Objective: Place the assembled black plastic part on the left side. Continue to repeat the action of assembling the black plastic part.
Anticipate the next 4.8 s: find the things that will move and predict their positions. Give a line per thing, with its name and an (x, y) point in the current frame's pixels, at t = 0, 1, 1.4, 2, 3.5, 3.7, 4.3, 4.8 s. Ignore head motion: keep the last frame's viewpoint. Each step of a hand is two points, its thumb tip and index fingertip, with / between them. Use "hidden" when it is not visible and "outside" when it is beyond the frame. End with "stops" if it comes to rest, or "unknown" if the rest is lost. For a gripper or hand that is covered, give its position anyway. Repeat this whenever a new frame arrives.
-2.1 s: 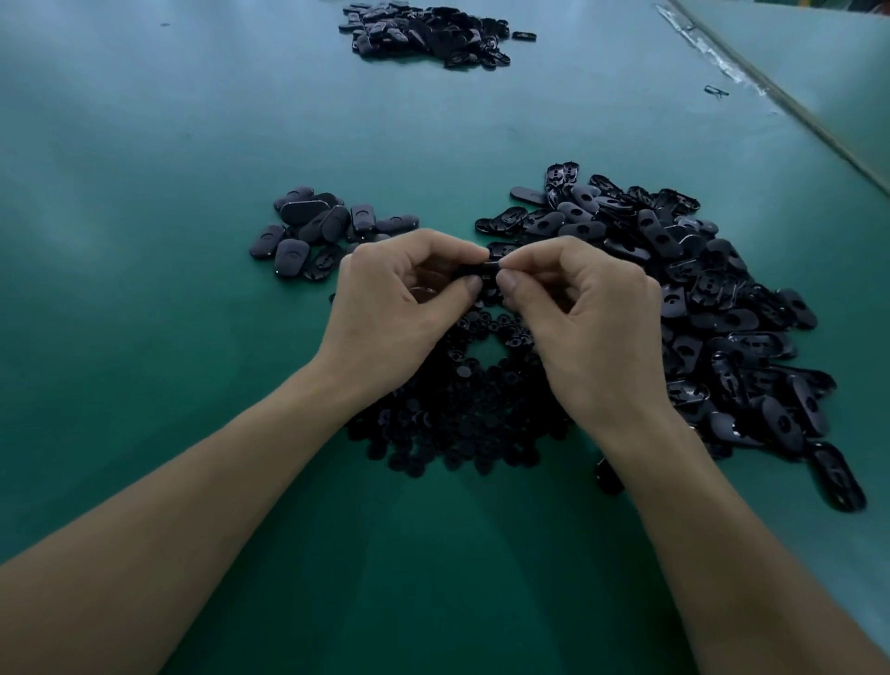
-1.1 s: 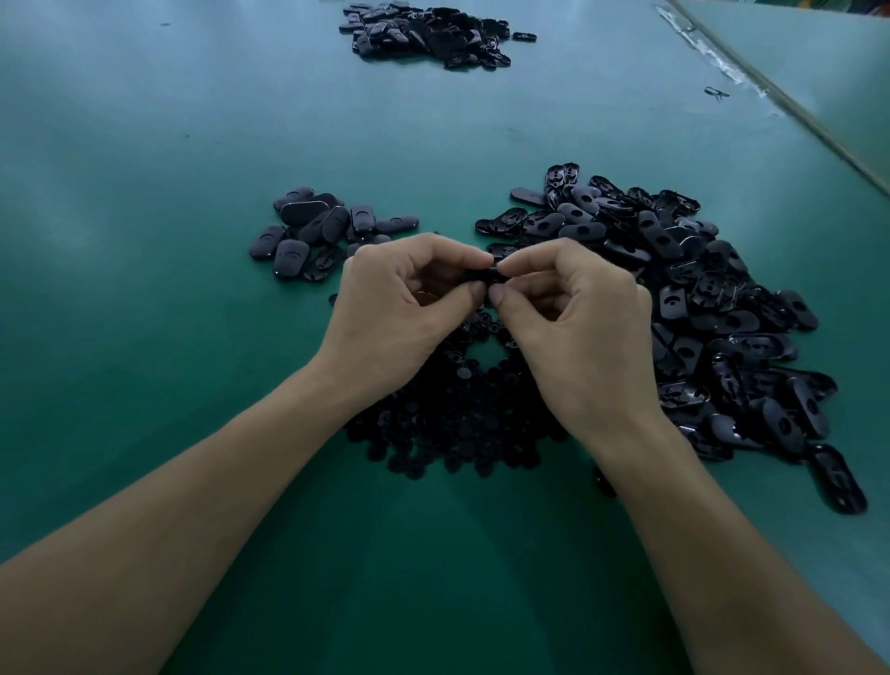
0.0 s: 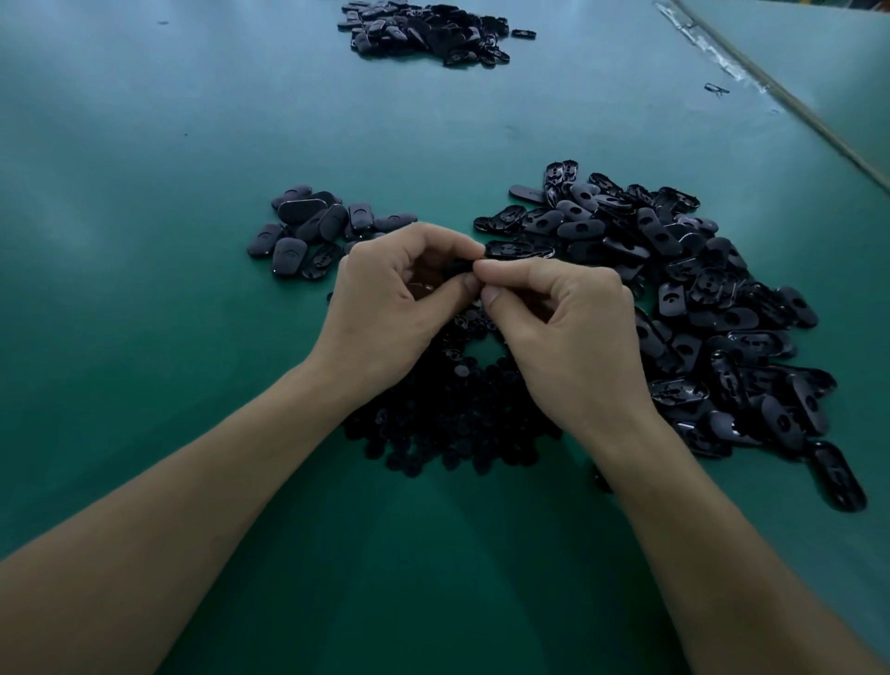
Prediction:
black oval plastic part: (466, 267) (472, 273) (472, 274) (414, 228) (331, 236) stops
black oval plastic part: hidden hidden hidden hidden (488, 269) (488, 269) (480, 254) (470, 255)
left hand: (477, 282)/(481, 254) (485, 288)/(484, 252) (481, 293)/(478, 243) (404, 232)/(412, 209) (465, 244)/(472, 245) (468, 255)/(472, 247) (468, 257)/(471, 233) (450, 250)/(465, 233)
right hand: (489, 282)/(475, 255) (492, 279)/(487, 265) (493, 282)/(488, 266) (574, 285)/(593, 229) (514, 270)/(493, 254) (496, 270)/(490, 233) (494, 274)/(505, 245) (488, 313)/(490, 308)

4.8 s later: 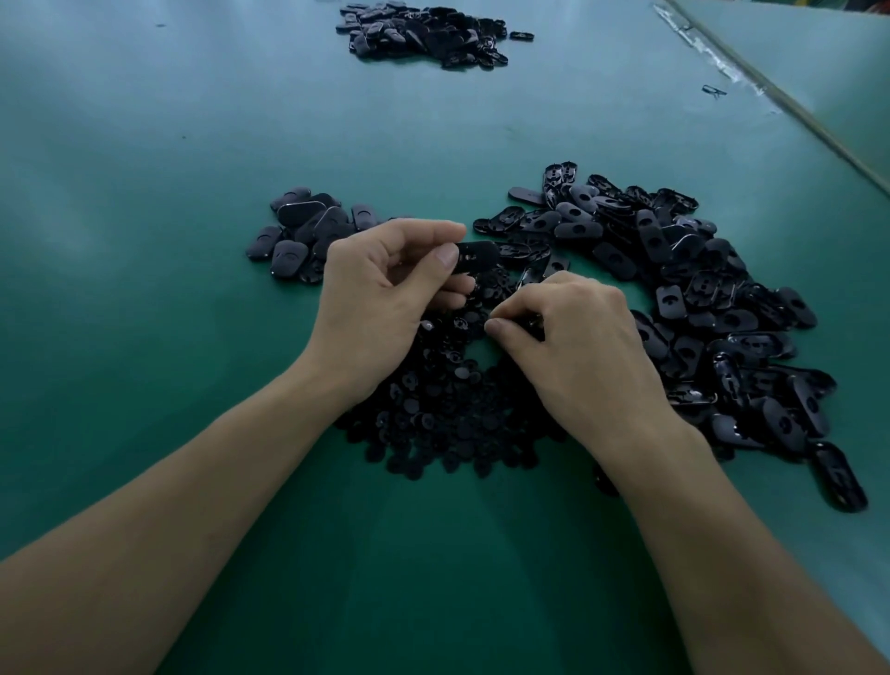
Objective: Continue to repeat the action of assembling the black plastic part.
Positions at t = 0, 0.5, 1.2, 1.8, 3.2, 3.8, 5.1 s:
black oval plastic part: (470, 256) (471, 258) (475, 268) (469, 275) (479, 269) stops
left hand: (449, 251)/(464, 235) (467, 276)/(468, 249) (475, 287)/(475, 255) (474, 290)/(481, 266) (483, 289)/(488, 260) (483, 287)/(494, 261) (488, 291)/(486, 263)
right hand: (488, 314)/(490, 309) (501, 265)/(508, 278) (491, 280)/(486, 274) (490, 286)/(476, 275) (499, 277)/(501, 278) (504, 272)/(518, 276) (495, 281)/(502, 285)

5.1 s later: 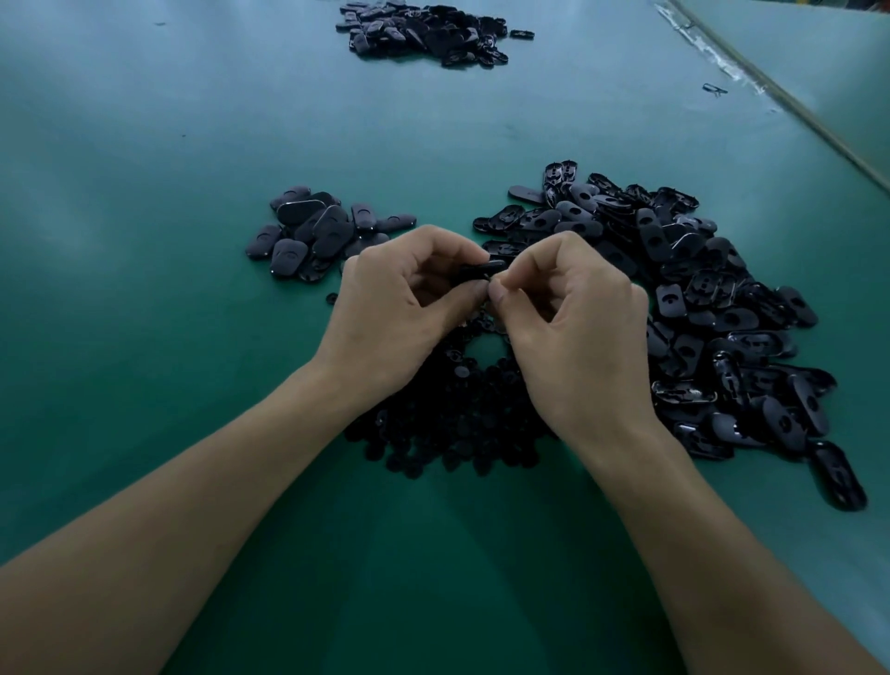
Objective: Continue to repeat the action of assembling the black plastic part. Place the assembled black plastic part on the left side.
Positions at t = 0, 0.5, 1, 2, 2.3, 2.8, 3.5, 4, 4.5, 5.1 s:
black oval plastic part: (480, 269) (476, 275) (478, 276) (446, 245) (376, 204) (335, 226) stops
black oval plastic part: hidden hidden hidden hidden hidden (570, 271) (492, 268) (493, 265) (496, 263) (461, 284)
left hand: (488, 290)/(486, 262) (478, 291)/(486, 267) (485, 293)/(490, 262) (441, 254)/(446, 234) (388, 223)/(372, 193) (388, 237)/(337, 207) (479, 260)/(485, 246) (480, 265)/(487, 240) (486, 276)/(486, 252) (480, 254)/(476, 247)
right hand: (496, 279)/(503, 284) (494, 280)/(486, 251) (495, 285)/(493, 271) (547, 275)/(549, 235) (576, 290)/(574, 285) (575, 266)/(578, 260) (502, 275)/(494, 246) (505, 260)/(509, 253) (502, 263)/(510, 256) (480, 308)/(492, 265)

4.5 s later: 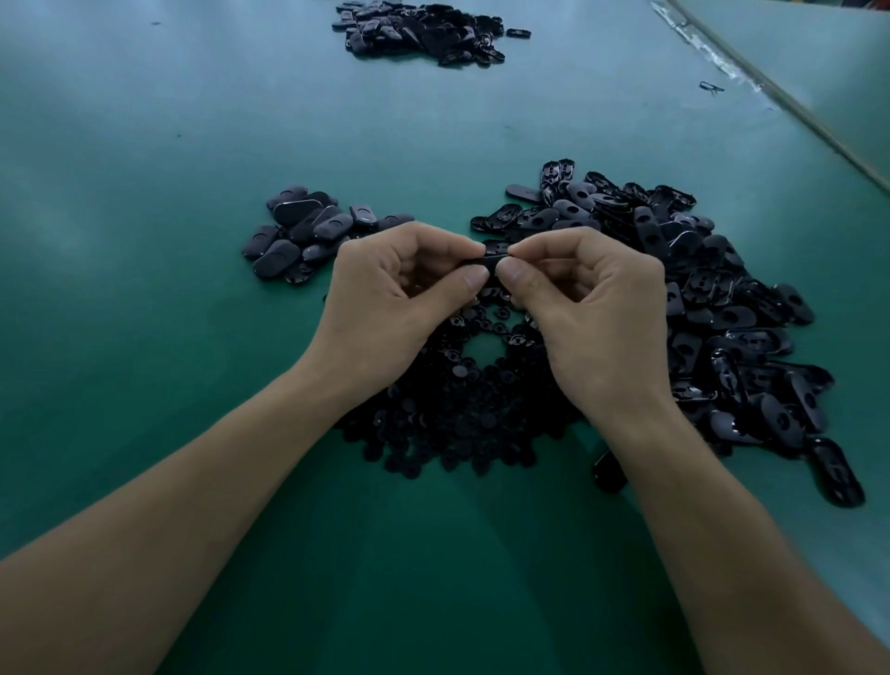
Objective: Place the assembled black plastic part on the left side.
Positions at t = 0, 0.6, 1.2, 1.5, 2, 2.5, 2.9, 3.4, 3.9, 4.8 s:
black oval plastic part: (494, 263) (458, 284) (458, 269) (459, 260) (454, 250) (475, 260) (468, 269) (472, 270) (475, 274) (469, 266)
left hand: (483, 276)/(483, 251) (477, 254)/(474, 247) (452, 237)/(465, 224) (444, 234)/(456, 230) (444, 243)/(441, 213) (465, 264)/(474, 241) (470, 275)/(478, 253) (474, 282)/(480, 258) (477, 287)/(488, 261) (471, 278)/(486, 252)
right hand: (500, 263)/(508, 255) (477, 308)/(490, 265) (480, 308)/(474, 301) (489, 296)/(490, 305) (505, 275)/(488, 255) (489, 278)/(483, 244) (488, 278)/(477, 266) (490, 281)/(480, 270) (489, 281)/(485, 272) (485, 280)/(477, 262)

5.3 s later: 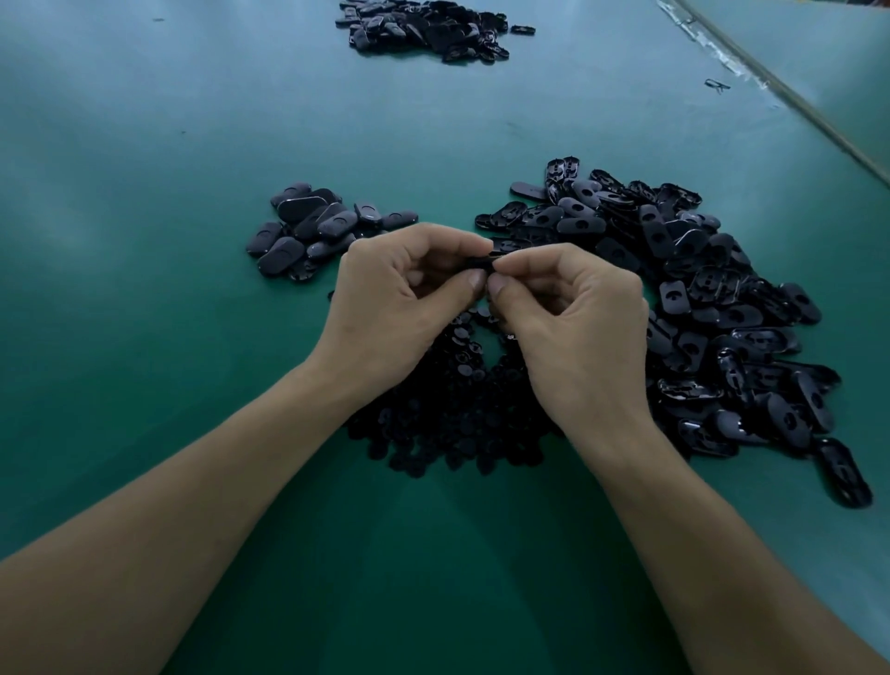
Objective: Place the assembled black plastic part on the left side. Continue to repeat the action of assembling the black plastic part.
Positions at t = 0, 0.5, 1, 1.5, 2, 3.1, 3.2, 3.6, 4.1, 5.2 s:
black oval plastic part: (481, 263) (481, 265) (470, 263) (484, 266) (485, 267) hidden hidden hidden hidden (339, 235)
left hand: (483, 278)/(494, 244) (482, 283)/(492, 246) (478, 277)/(482, 252) (486, 282)/(484, 250) (483, 282)/(481, 246) (399, 224)/(333, 218) (398, 226)/(330, 207) (411, 237)/(402, 196) (453, 256)/(464, 248) (478, 256)/(487, 237)
right hand: (493, 277)/(492, 266) (493, 274)/(493, 264) (495, 277)/(488, 252) (496, 280)/(499, 260) (498, 277)/(498, 271) (602, 301)/(592, 264) (599, 295)/(593, 260) (587, 289)/(595, 266) (607, 243)/(602, 226) (483, 288)/(498, 232)

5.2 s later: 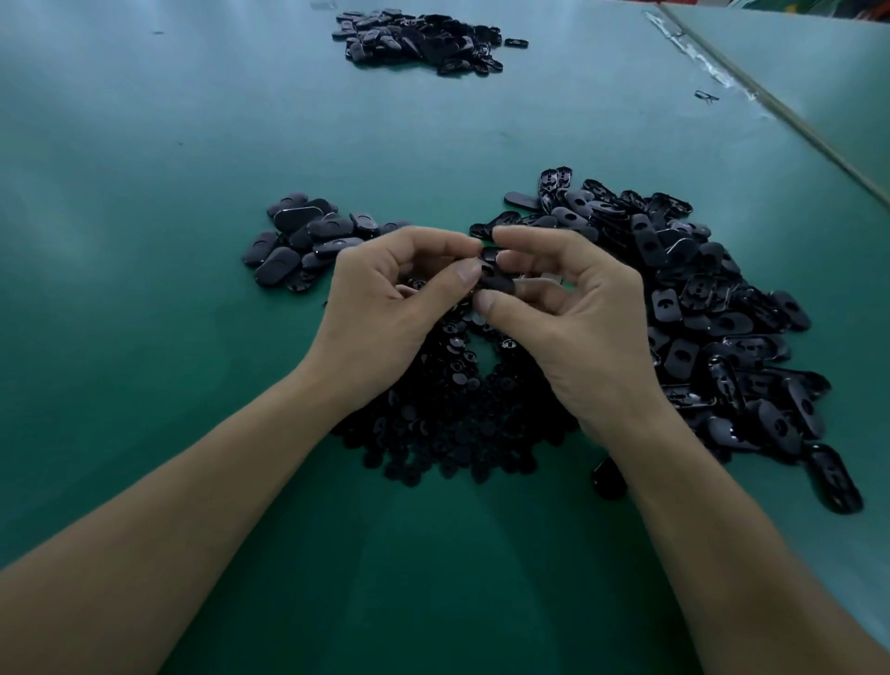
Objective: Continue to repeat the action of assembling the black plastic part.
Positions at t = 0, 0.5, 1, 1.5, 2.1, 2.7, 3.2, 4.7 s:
black oval plastic part: (492, 283) (484, 268) (469, 252) (468, 257) (465, 259) (466, 262) (470, 269) (463, 275)
left hand: (472, 265)/(481, 246) (479, 275)/(470, 258) (455, 258)/(462, 237) (456, 263)/(463, 243) (454, 262)/(459, 242) (457, 264)/(462, 246) (468, 278)/(470, 253) (475, 289)/(481, 262)
right hand: (477, 297)/(492, 241) (502, 268)/(495, 258) (454, 328)/(455, 302) (465, 323)/(479, 323) (487, 295)/(496, 307) (485, 313)/(474, 303) (495, 282)/(488, 277) (490, 290)/(470, 270)

